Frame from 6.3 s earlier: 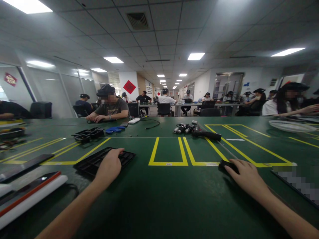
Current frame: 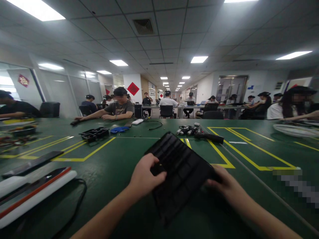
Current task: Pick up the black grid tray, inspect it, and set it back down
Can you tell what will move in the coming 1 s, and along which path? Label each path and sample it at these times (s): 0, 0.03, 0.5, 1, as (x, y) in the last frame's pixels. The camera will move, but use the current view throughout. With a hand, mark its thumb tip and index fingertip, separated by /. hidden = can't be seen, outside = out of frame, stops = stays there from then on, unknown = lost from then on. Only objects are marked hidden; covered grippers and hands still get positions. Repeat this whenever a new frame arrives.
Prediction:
black grid tray: (178, 173) (167, 164) (114, 160) (113, 160)
black computer mouse: (213, 170) (213, 170) (230, 169) (230, 169)
left hand: (161, 174)/(157, 168) (155, 167)/(151, 163) (119, 158)/(111, 163) (153, 178)/(164, 169)

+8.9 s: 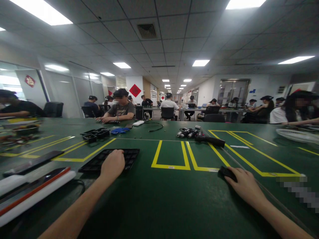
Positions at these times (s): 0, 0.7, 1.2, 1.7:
black grid tray: (110, 161) (111, 160) (135, 160) (161, 160)
black computer mouse: (227, 175) (227, 174) (228, 174) (209, 180)
left hand: (124, 155)/(124, 155) (143, 157)/(142, 159) unknown
right hand: (228, 175)/(227, 168) (226, 174)/(228, 168) (227, 175)/(228, 169) (210, 185)/(206, 171)

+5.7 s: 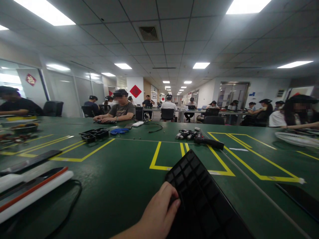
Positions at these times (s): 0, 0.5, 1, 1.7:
black grid tray: (202, 201) (203, 202) (180, 183) (106, 161)
left hand: (177, 202)/(178, 204) (182, 206)/(177, 192) (161, 180)/(158, 173) (123, 159)/(130, 154)

